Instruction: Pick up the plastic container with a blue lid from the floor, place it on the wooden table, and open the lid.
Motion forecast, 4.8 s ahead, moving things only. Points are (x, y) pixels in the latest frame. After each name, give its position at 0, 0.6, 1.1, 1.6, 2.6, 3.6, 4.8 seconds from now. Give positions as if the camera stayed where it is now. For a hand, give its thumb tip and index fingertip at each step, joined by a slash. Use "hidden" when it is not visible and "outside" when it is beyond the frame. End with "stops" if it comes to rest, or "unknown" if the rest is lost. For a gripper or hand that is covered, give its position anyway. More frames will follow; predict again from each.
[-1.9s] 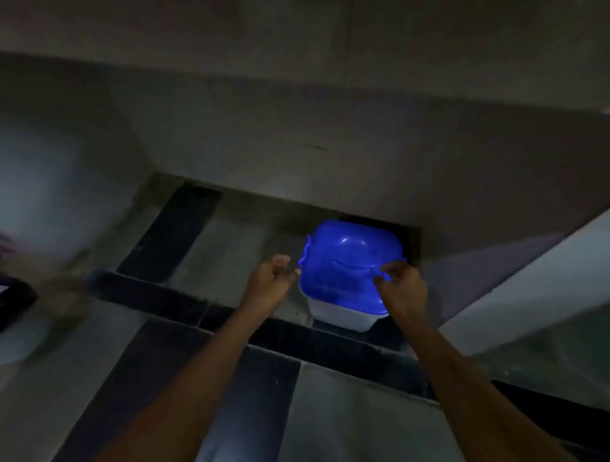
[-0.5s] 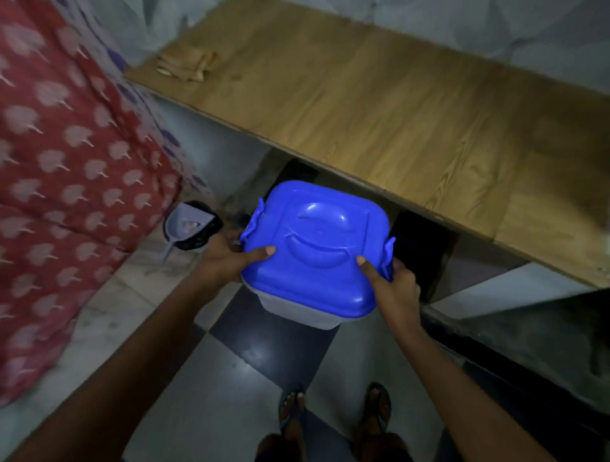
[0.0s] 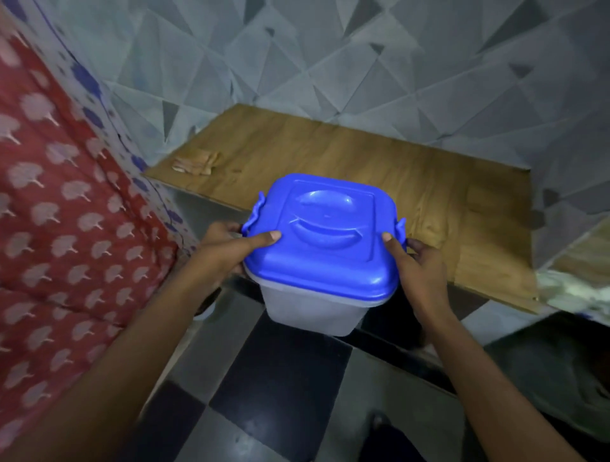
translucent plastic container: (315, 305) (406, 168) (401, 128) (391, 116) (394, 111) (397, 99) (399, 74)
blue plastic lid: (324, 233) (406, 129) (402, 102) (397, 97) (395, 99) (396, 96) (392, 94)
left hand: (283, 231)/(257, 231) (367, 128)/(343, 136) (372, 106)/(358, 114) (369, 101)/(357, 105) (372, 84)/(352, 82) (369, 79)/(355, 88) (354, 75)/(362, 82)
right hand: (387, 232)/(388, 250) (461, 124)/(458, 147) (446, 101)/(445, 114) (441, 97)/(442, 109) (442, 95)/(443, 101) (451, 82)/(440, 97) (442, 95)/(433, 101)

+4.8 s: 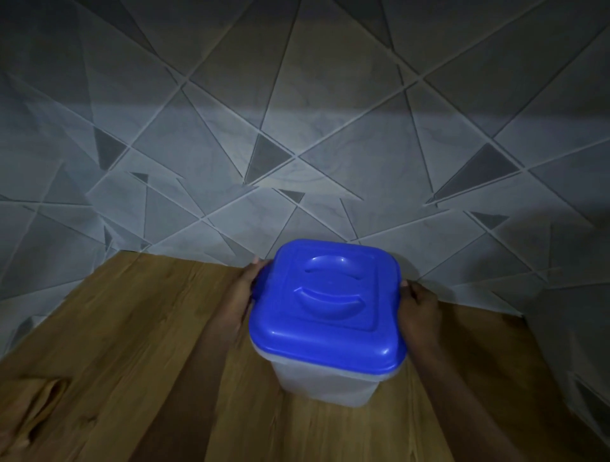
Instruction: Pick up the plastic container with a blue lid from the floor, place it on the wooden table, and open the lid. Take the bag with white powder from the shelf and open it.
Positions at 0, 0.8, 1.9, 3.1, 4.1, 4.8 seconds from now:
blue plastic lid: (329, 303) (405, 263) (495, 374) (523, 434) hidden hidden
left hand: (262, 260)/(279, 264) (315, 219)/(325, 218) (452, 409)/(403, 360) (346, 399)/(347, 383) outside outside
right hand: (405, 281)/(393, 285) (473, 271)/(468, 265) (491, 414)/(501, 411) (404, 392)/(406, 387) outside outside

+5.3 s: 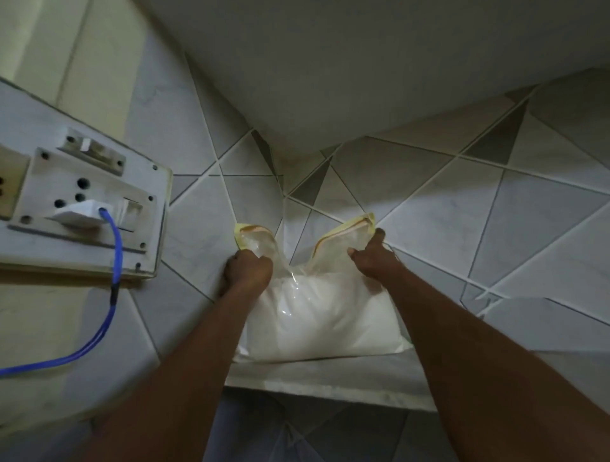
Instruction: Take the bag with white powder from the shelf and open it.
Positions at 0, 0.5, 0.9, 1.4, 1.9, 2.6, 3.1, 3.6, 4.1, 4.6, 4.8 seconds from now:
clear zip bag of white powder: (316, 303) (329, 299) (346, 287) (352, 401) hidden hidden hidden hidden hidden hidden hidden
left hand: (265, 257)/(250, 261) (259, 235)/(256, 239) (235, 149)/(234, 146) unknown
right hand: (349, 249)/(382, 232) (380, 243)/(395, 243) (444, 204)/(451, 210) (509, 137)/(503, 150) unknown

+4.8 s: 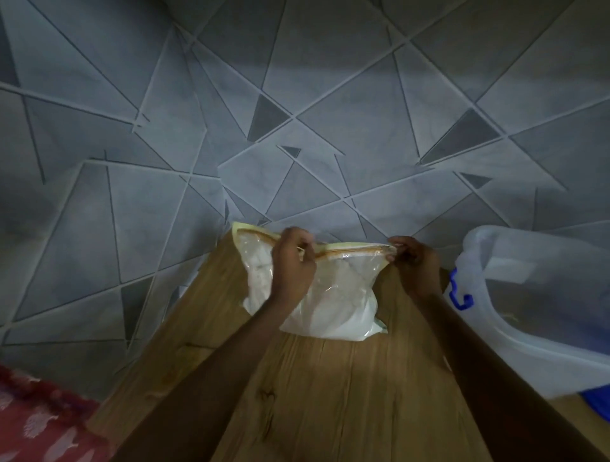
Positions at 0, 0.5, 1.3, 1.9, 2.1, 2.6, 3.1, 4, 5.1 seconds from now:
clear zip bag of white powder: (319, 289) (311, 285) (314, 285) (319, 288) (316, 290) (315, 290) (307, 286) (298, 284) (303, 271)
left hand: (308, 248)/(310, 240) (384, 252)/(378, 250) (365, 258)/(371, 261) (317, 259)/(325, 255) (316, 257)/(325, 254) (292, 252)/(298, 251) (256, 248)/(262, 240) (223, 237)/(225, 236) (242, 272)/(255, 273)
right hand: (393, 254)/(388, 242) (392, 255)/(387, 255) (391, 254)/(387, 254) (365, 248)/(365, 233) (354, 254)/(345, 248) (328, 257)/(327, 240) (318, 253)/(321, 243) (280, 256)/(284, 240) (304, 229)/(301, 230)

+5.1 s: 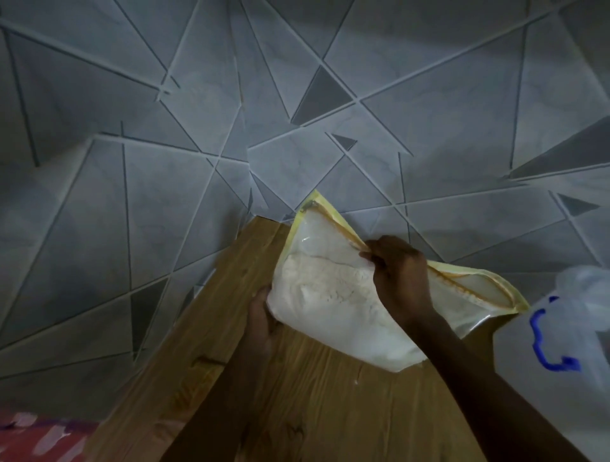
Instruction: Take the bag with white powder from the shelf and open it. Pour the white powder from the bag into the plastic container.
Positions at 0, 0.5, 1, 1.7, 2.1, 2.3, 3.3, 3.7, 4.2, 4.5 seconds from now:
clear zip bag of white powder: (355, 297) (374, 274) (507, 258) outside outside outside outside outside outside outside
left hand: (275, 285)/(287, 285) (235, 243)/(271, 228) (319, 182)/(341, 168) (489, 151)/(481, 144) (541, 140)/(508, 132) (557, 125)/outside (562, 62)/(516, 79) (564, 57)/(533, 70) (568, 42)/(515, 64) unknown
right hand: (369, 251)/(363, 250) (420, 203)/(407, 206) outside outside outside outside outside outside outside outside

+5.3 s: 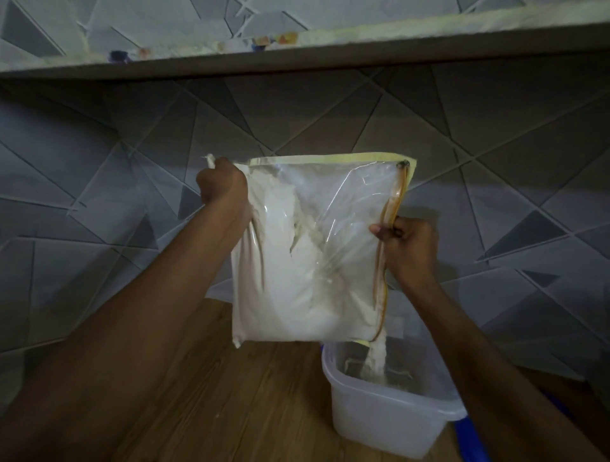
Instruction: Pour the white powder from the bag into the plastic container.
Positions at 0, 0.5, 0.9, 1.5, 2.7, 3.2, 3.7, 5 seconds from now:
clear zip bag of white powder: (313, 250) (313, 248) (316, 247) (320, 244) (326, 237) stops
left hand: (220, 165)/(223, 174) (226, 152)/(228, 165) (228, 148)/(225, 161) (239, 134)/(233, 146) (253, 120)/(253, 143) (260, 118)/(260, 142) (254, 118)/(255, 141) (253, 103)/(253, 133)
right hand: (372, 225)/(381, 243) (373, 223)/(380, 236) (375, 226)/(381, 241) (378, 227)/(394, 249) (385, 230)/(393, 240) (391, 230)/(396, 240) (383, 231)/(390, 238) (391, 234)/(401, 245)

